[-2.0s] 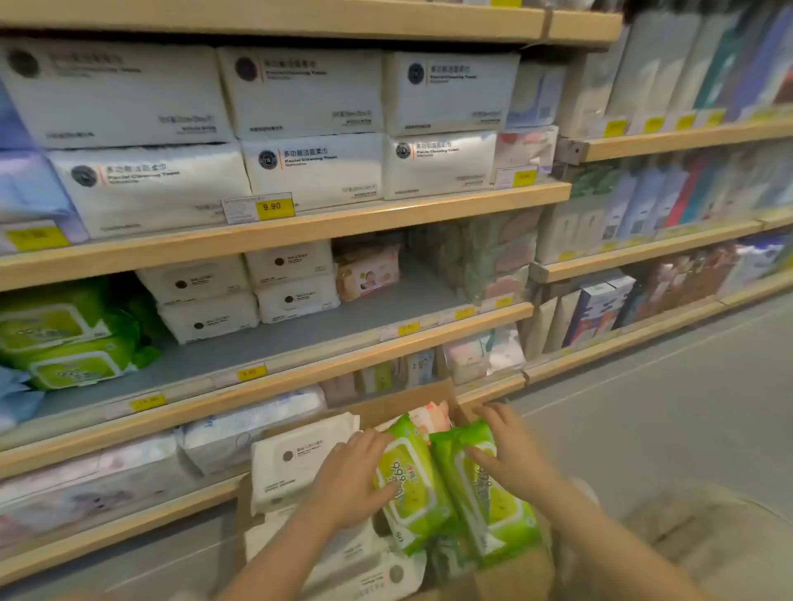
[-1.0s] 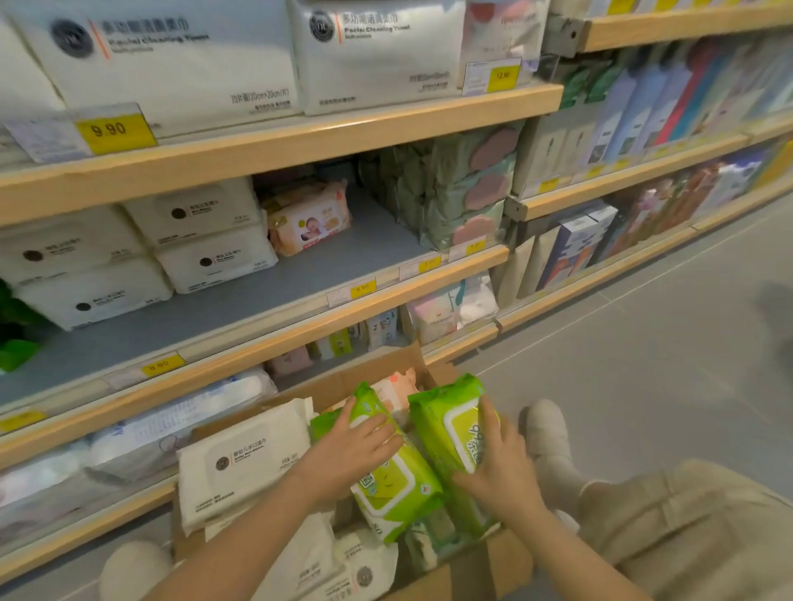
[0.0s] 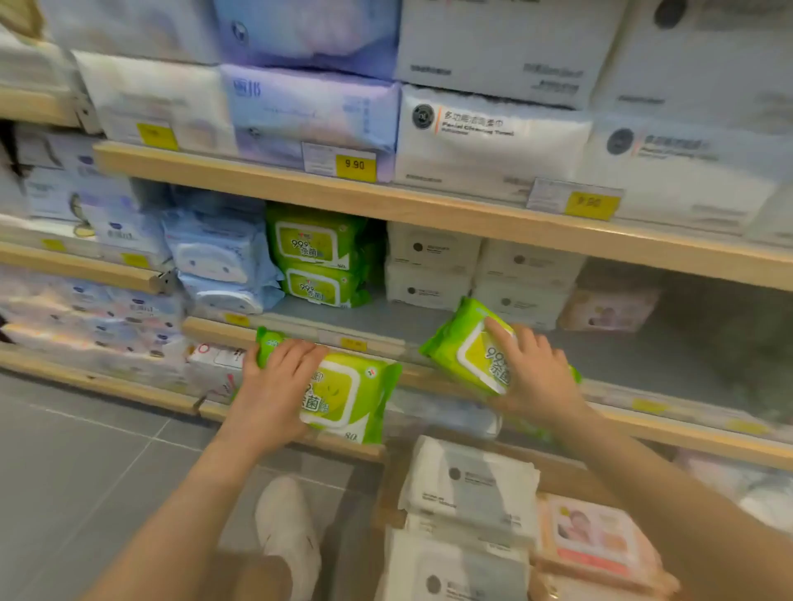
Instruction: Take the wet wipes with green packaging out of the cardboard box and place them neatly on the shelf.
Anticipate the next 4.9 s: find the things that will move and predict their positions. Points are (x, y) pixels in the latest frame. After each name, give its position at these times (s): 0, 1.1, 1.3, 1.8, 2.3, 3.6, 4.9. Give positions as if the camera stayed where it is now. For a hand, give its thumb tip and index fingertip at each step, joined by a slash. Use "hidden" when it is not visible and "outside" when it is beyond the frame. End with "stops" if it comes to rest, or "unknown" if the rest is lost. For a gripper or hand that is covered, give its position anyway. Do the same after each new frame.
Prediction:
green wet wipes pack: (493, 362) (387, 319) (368, 315) (347, 308) (296, 302) (302, 311) (302, 311)
green wet wipes pack: (328, 388) (276, 365) (271, 365) (246, 372) (235, 371) (298, 354) (293, 262)
left hand: (310, 438)/(318, 358) (279, 402)/(264, 331) (275, 404)/(259, 331) (251, 412)/(234, 343) (245, 407)/(222, 342) (309, 376)/(286, 315) (287, 291)/(246, 273)
right hand: (484, 401)/(488, 318) (396, 322)/(403, 287) (377, 316)/(383, 284) (357, 315)/(360, 284) (306, 313)/(310, 280) (313, 352)/(320, 331) (370, 295)/(391, 259)

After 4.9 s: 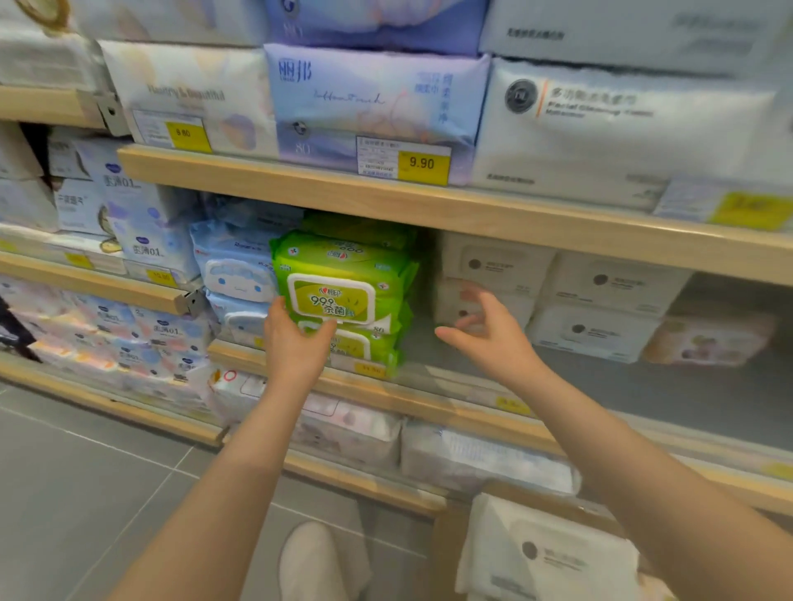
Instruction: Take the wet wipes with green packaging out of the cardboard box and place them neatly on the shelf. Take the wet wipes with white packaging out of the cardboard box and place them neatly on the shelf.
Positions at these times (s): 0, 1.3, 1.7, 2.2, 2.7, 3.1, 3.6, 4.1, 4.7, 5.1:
white wet wipes pack: (551, 551) (609, 584) outside (766, 562) (576, 355) (540, 356) (521, 350) (492, 335) (485, 327) (485, 327)
white wet wipes pack: outside outside outside (466, 509) (408, 406) (403, 396) (398, 405) (388, 405) (411, 417) (524, 425)
left hand: (334, 318)/(286, 295) outside/(527, 593) outside outside/(518, 480) (449, 457)/(432, 369) (440, 441)/(424, 358) (433, 453)/(417, 369) (413, 448)/(403, 366) (435, 466)/(431, 379) (544, 484)/(526, 357)
right hand: (436, 325)/(459, 280) outside/(591, 521) outside outside/(751, 490) (582, 393)/(573, 309) (531, 368)/(537, 309) (516, 389)/(508, 334) (513, 350)/(502, 311) (479, 384)/(490, 342) (563, 426)/(580, 387)

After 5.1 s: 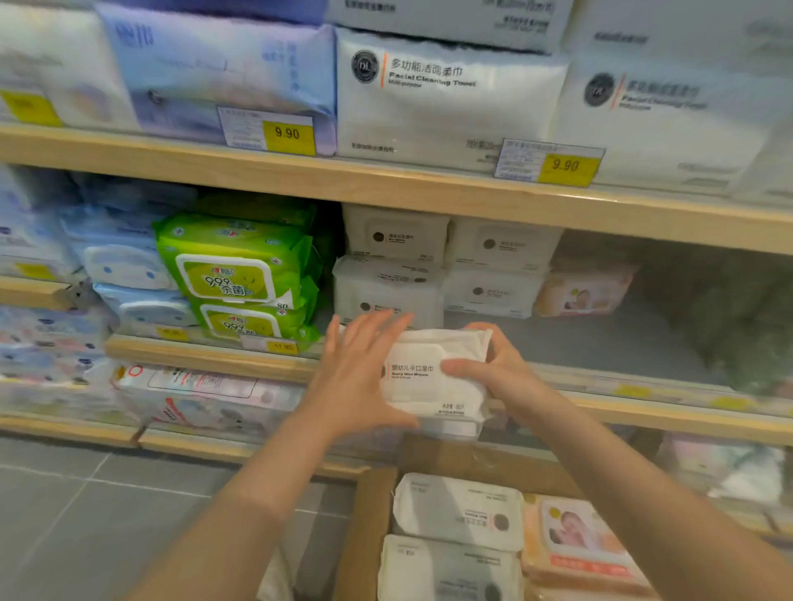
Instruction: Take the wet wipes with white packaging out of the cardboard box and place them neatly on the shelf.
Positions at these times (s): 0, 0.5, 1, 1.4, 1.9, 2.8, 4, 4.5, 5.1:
white wet wipes pack: (415, 375) (505, 327) (505, 329) (505, 326) (495, 308) stops
white wet wipes pack: outside outside outside outside outside outside outside (657, 590) (666, 590)
left hand: (423, 420)/(407, 313) (468, 323)/(447, 292) (480, 332)/(458, 292) (438, 301)/(430, 264) (432, 299)/(426, 267) (382, 563)/(374, 525) (402, 575)/(418, 537) outside/(480, 551) outside/(503, 537)
right hand: (440, 369)/(459, 336) (538, 339)/(551, 301) (534, 340)/(543, 303) (496, 338)/(492, 297) (491, 316)/(486, 280) (480, 600)/(474, 532) outside/(503, 592) outside/(674, 545) outside/(673, 532)

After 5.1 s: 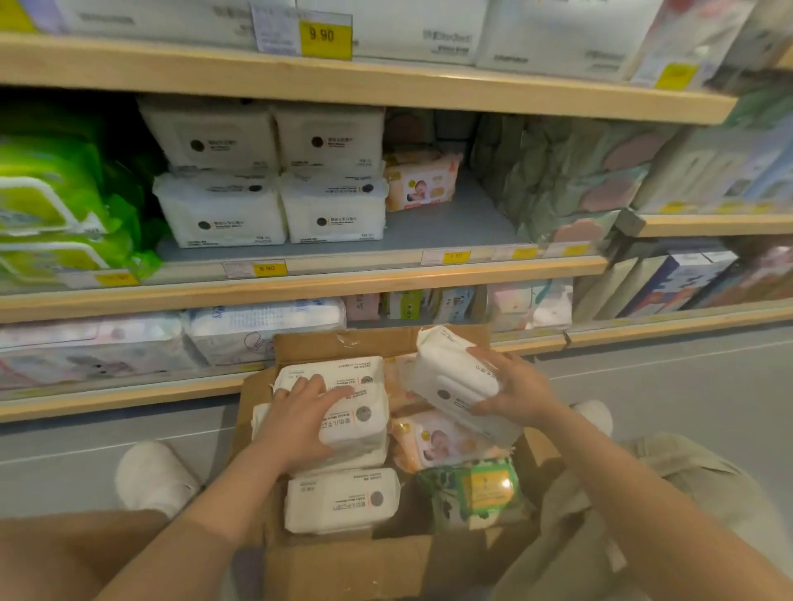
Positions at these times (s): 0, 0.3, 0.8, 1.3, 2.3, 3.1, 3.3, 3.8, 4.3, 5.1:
white wet wipes pack: (461, 382) (413, 328) (232, 217) (211, 229) (186, 224) (213, 228) (208, 227) (210, 229) stops
white wet wipes pack: (322, 424) (228, 370) (40, 313) (9, 293) (213, 303) (332, 198) (329, 216) (334, 220) (335, 223) (332, 228)
left hand: (348, 448)/(353, 385) (267, 393)/(273, 317) (115, 343)/(104, 262) (81, 331)/(65, 251) (245, 331)/(235, 249) (260, 241)/(255, 199) (257, 242)/(250, 201) (300, 217)/(286, 188) (303, 224)/(285, 187) (273, 424)/(265, 392)
right hand: (468, 409)/(469, 346) (430, 352)/(421, 287) (258, 240)/(225, 178) (224, 240)/(194, 194) (259, 319)/(261, 264) (358, 199)/(378, 182) (352, 214)/(361, 190) (351, 229)/(345, 194) (341, 235)/(345, 199) (348, 392)/(340, 354)

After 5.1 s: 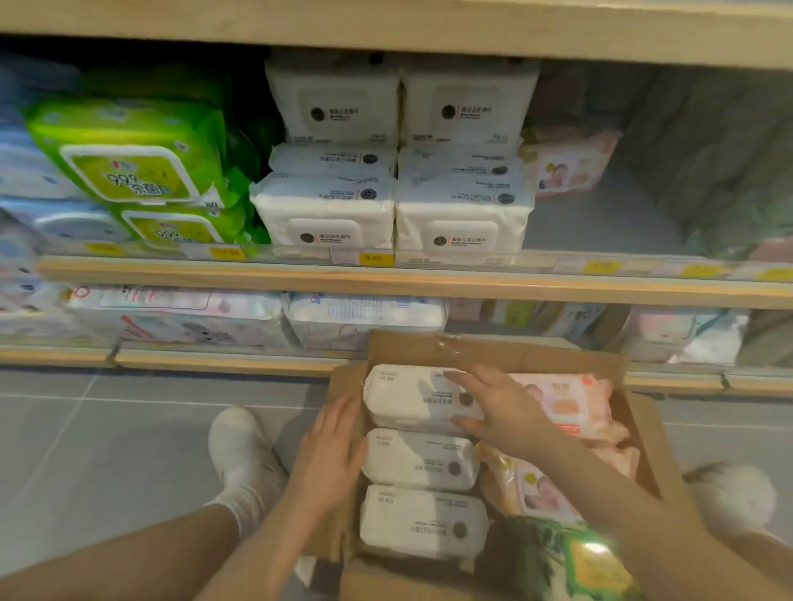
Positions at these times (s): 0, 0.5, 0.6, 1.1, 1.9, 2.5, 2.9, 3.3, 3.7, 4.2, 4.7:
white wet wipes pack: (421, 397) (416, 399) (417, 401) (462, 357) (577, 380) (576, 382) (593, 380) (562, 297) (358, 159) (321, 131) (318, 123)
white wet wipes pack: (419, 459) (419, 459) (419, 459) (419, 459) (420, 459) (427, 463) (437, 460) (343, 365) (212, 282) (203, 274) (211, 274)
left hand: (366, 435)/(359, 394) (364, 454)/(355, 407) (365, 454)/(355, 407) (381, 447)/(380, 410) (410, 519)/(425, 454) (420, 493)/(450, 439) (436, 478)/(465, 421) (348, 409)/(360, 312) (220, 322)/(209, 239) (208, 314)/(199, 234) (217, 313)/(214, 234)
right hand: (451, 416)/(445, 368) (430, 431)/(425, 373) (435, 441)/(429, 383) (475, 390)/(478, 319) (585, 420)/(604, 352) (582, 421)/(602, 352) (595, 415)/(620, 341) (571, 336)/(591, 240) (388, 198)/(388, 102) (364, 171)/(323, 118) (342, 159)/(307, 100)

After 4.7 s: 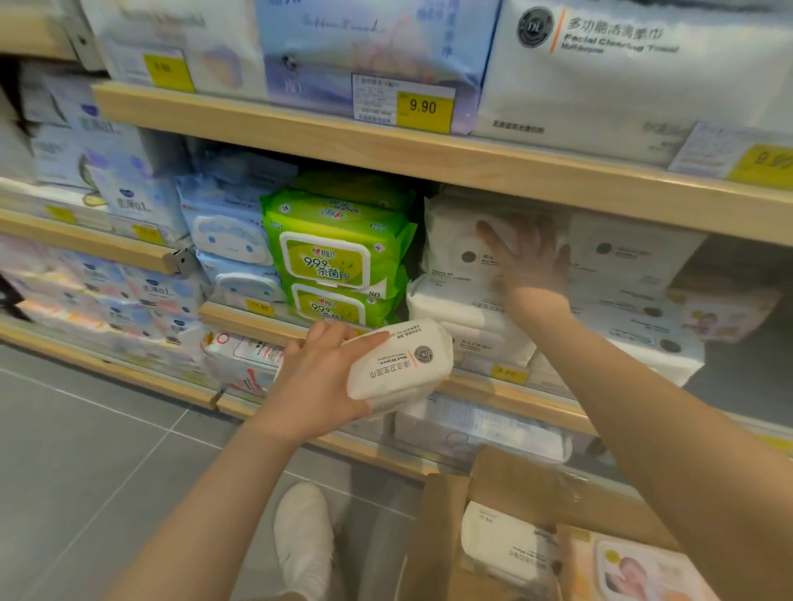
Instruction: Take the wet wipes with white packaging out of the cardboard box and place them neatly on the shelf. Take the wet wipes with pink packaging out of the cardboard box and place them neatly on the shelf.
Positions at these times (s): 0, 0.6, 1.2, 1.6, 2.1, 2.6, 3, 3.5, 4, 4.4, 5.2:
white wet wipes pack: (496, 245) (512, 251) (501, 247) (484, 246) (477, 244) (480, 246) (474, 242) (466, 239) (466, 239) (466, 239) hidden
white wet wipes pack: (382, 368) (535, 428) (663, 304) (661, 295) (633, 268) (649, 277) (630, 270) stops
pink wet wipes pack: (638, 573) (638, 573) (638, 573) (638, 573) (638, 573) (638, 573) (638, 573) (638, 573) (637, 585) (611, 580) outside
left hand: (374, 407)/(385, 328) (522, 466)/(540, 369) (541, 319)/(528, 257) (533, 288)/(544, 232) (529, 298)/(540, 240) (564, 325)/(549, 257) (568, 330)/(551, 262) (585, 365)/(559, 311) (559, 564)/(571, 502) (545, 559)/(565, 499) outside
right hand: (501, 275)/(484, 222) (562, 462)/(575, 377) (687, 320)/(709, 338) (624, 325)/(655, 260) (614, 300)/(635, 244) (668, 325)/(689, 350) (656, 325)/(683, 284) (700, 353)/(708, 320) outside/(707, 571) outside/(646, 542) outside

